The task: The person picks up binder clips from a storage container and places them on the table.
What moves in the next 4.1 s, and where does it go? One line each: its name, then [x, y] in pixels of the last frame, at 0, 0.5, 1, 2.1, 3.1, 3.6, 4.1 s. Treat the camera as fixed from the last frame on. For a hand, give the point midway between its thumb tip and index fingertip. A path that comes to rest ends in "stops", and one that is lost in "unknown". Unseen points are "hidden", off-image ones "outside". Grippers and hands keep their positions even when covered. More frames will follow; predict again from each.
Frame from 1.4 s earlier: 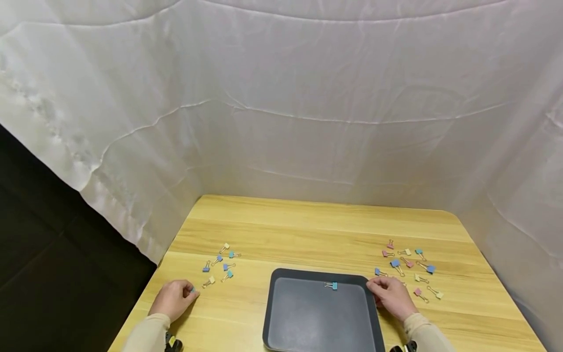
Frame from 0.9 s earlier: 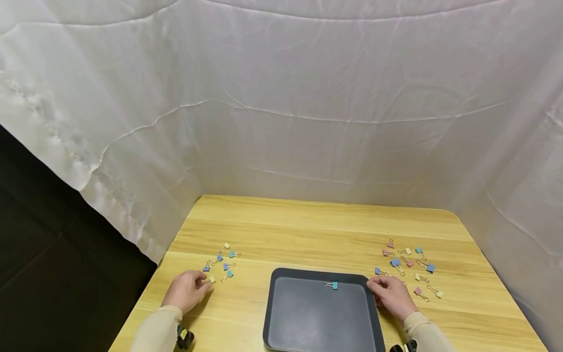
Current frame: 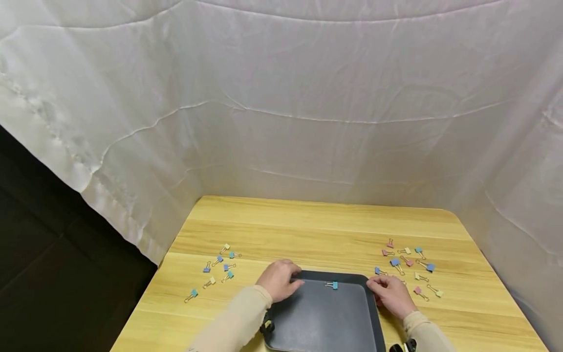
teal binder clip: [333, 286] [333, 286] hidden [342, 298] [313, 260] [279, 247] [257, 255]
left hand: [304, 276] [332, 285] [346, 296] [339, 300] [314, 261] [281, 249] [258, 259]

